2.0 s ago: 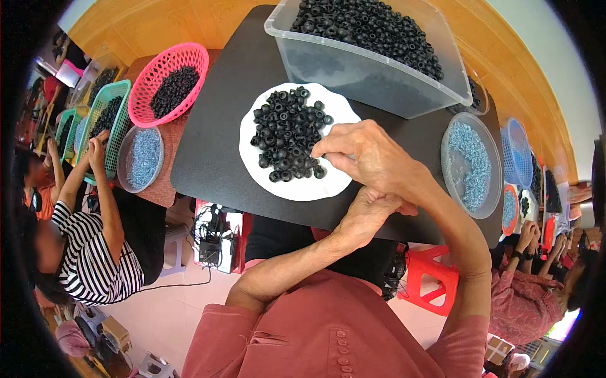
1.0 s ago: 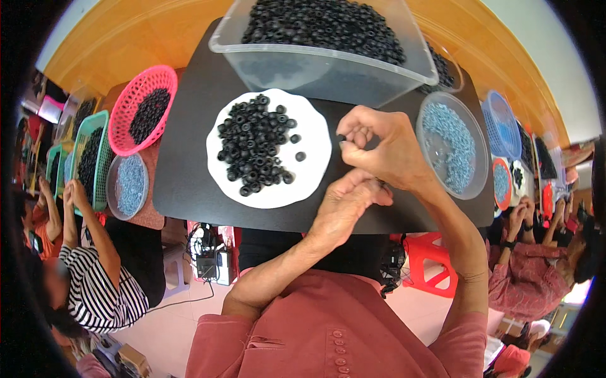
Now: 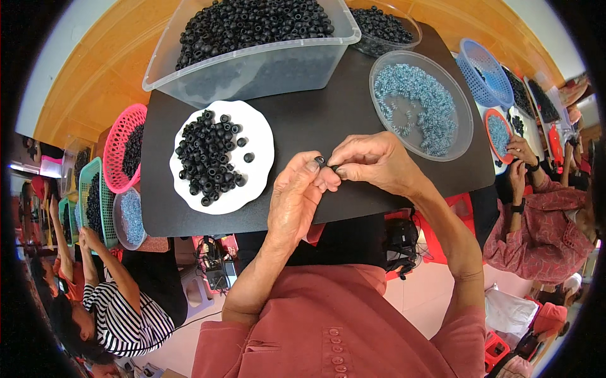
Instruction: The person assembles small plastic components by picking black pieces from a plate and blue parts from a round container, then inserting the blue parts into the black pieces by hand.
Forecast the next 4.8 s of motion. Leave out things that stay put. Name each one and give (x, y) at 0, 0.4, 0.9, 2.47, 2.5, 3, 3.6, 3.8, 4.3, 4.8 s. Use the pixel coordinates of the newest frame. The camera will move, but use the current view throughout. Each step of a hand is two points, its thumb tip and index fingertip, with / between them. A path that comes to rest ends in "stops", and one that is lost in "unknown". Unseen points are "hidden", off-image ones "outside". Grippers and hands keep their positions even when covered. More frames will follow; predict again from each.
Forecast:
round black plastic shell: (320, 161) (319, 161) (322, 162) (331, 166) stops
left hand: (309, 164)/(322, 156) (308, 165)/(321, 155) (310, 165)/(324, 158) (321, 165)/(335, 164) (322, 165)/(336, 165) stops

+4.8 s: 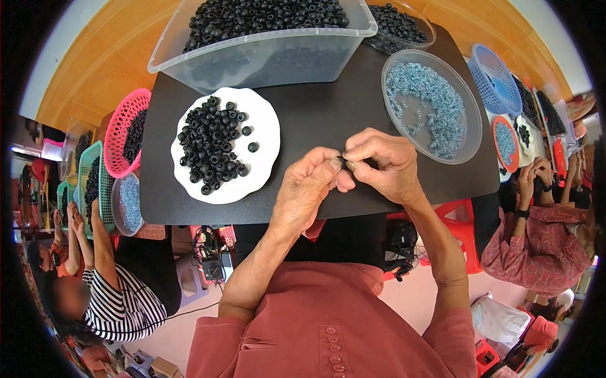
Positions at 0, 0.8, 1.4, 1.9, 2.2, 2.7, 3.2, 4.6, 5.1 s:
round black plastic shell: (341, 162) (342, 155) (345, 158) (345, 158) (346, 157) (396, 64) hidden hidden hidden
round black plastic shell: hidden hidden hidden hidden hidden hidden hidden (257, 120) (328, 158)
left hand: (333, 159)/(346, 163) (328, 154)/(345, 151) (332, 157)/(351, 160) (331, 156)/(349, 163) (328, 154)/(346, 161) (324, 175)/(337, 180) (346, 184)/(351, 201) (356, 191)/(360, 192) (316, 161)/(334, 154)
right hand: (353, 164)/(352, 156) (342, 166)/(340, 139) (343, 168)/(342, 145) (341, 168)/(340, 146) (342, 165)/(341, 145) (388, 72)/(389, 59) (317, 106)/(306, 97) (271, 125)/(256, 113) (334, 167)/(329, 150)

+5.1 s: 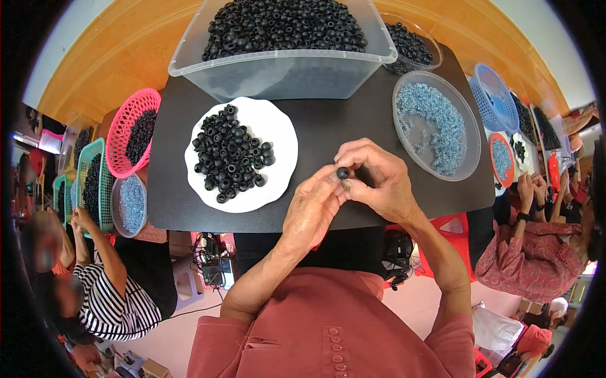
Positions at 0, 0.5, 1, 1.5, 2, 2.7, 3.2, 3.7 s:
left hand: (331, 175)/(348, 170) (340, 177)/(348, 163) (349, 191)/(347, 169) (343, 182)/(343, 165) (339, 179)/(348, 167) (343, 183)/(342, 169) (332, 178)/(336, 168) (334, 178)/(340, 170)
right hand: (347, 182)/(344, 166) (348, 181)/(347, 165) (351, 181)/(352, 171) (353, 179)/(352, 171) (358, 175)/(358, 170) (352, 180)/(351, 171) (406, 152)/(405, 145) (417, 124)/(414, 115)

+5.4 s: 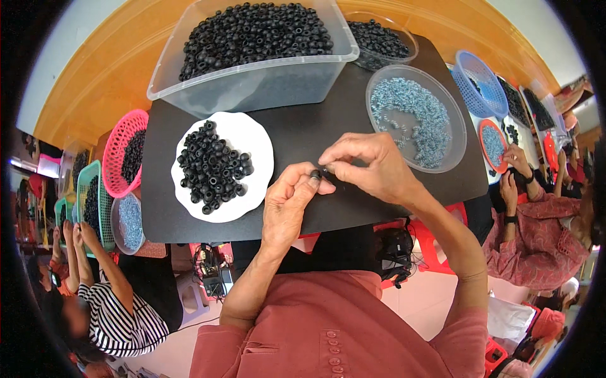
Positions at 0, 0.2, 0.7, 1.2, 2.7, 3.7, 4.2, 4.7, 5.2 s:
round black plastic shell: (316, 175) (314, 173) (313, 175) (321, 194) (305, 192) (299, 189) (304, 185) stops
small black plastic insert: hidden hidden hidden hidden (295, 151) (318, 169) (311, 179) (313, 183) (311, 184)
left hand: (312, 179)/(319, 172) (309, 178)/(318, 169) (308, 181)/(320, 173) (314, 200)/(323, 193) (301, 197)/(310, 188) (293, 192)/(305, 186) (297, 187)/(311, 182) (299, 189)/(312, 183) (302, 189)/(313, 185)
right hand: (336, 166)/(330, 162) (326, 175)/(322, 167) (324, 174)/(321, 170) (256, 162)/(244, 158) (303, 156)/(300, 146) (328, 173)/(316, 168) (316, 184)/(308, 174) (324, 186)/(316, 177) (321, 184)/(315, 178)

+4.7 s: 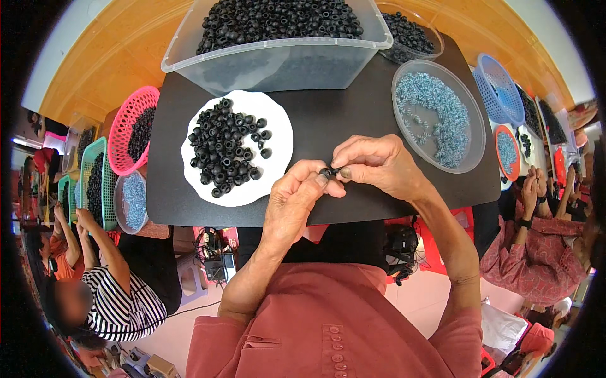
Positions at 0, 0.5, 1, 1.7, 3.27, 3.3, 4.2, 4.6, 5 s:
round black plastic shell: (326, 173) (327, 175) (326, 173) (326, 172) (329, 174) (330, 174) (336, 167) stops
left hand: (318, 176)/(332, 172) (321, 177)/(333, 174) (321, 177)/(334, 172) (324, 178)/(333, 171) (326, 178)/(337, 174) (326, 178)/(337, 175) (324, 173)/(339, 165) stops

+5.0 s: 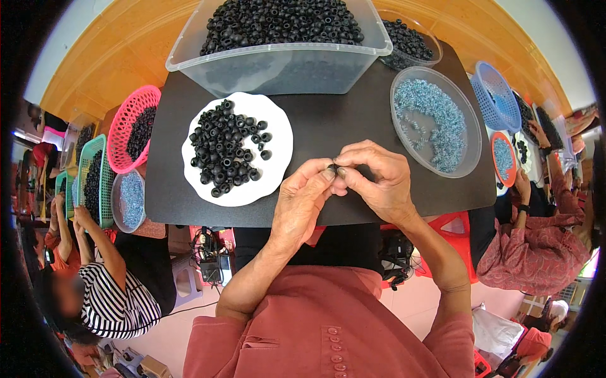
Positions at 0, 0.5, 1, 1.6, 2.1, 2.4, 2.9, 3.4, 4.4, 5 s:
round black plastic shell: hidden hidden hidden (264, 124) (264, 124) (264, 124) (264, 124) (264, 124) (336, 164) (325, 166)
left hand: (326, 171)/(339, 165) (327, 172)/(340, 166) (323, 172)/(337, 165) (323, 170)/(335, 168) (322, 171)/(335, 171) (320, 164)/(331, 174) (330, 167)/(348, 171) (339, 177)/(353, 176) (319, 165)/(338, 160) (317, 167)/(328, 160)
right hand: (344, 171)/(341, 161) (343, 178)/(341, 154) (338, 180)/(335, 154) (336, 177)/(339, 154) (334, 176)/(332, 154) (340, 172)/(340, 158) (432, 27)/(432, 21) (278, 126)/(262, 117) (341, 176)/(340, 157) (357, 165)/(358, 149)

